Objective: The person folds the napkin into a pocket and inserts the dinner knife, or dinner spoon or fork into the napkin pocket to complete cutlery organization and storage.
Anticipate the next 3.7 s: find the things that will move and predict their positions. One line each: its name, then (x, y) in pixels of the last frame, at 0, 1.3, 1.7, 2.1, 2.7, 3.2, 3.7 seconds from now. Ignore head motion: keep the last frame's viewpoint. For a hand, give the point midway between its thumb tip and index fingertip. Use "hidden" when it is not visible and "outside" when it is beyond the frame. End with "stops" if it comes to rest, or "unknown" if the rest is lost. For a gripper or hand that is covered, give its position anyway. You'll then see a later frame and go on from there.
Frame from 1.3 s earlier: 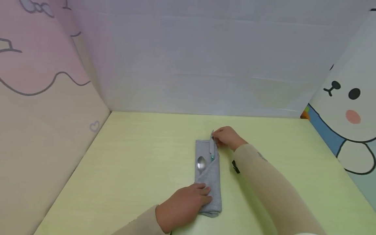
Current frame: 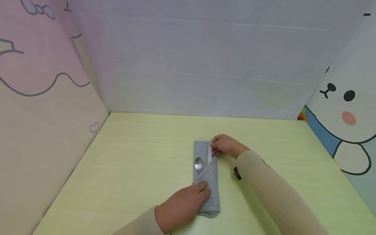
left hand: (205, 196) (204, 195) (204, 196) (204, 196) (204, 196) (199, 196) (198, 199)
right hand: (209, 146) (211, 152) (210, 153) (210, 152) (210, 157) (209, 180) (209, 189)

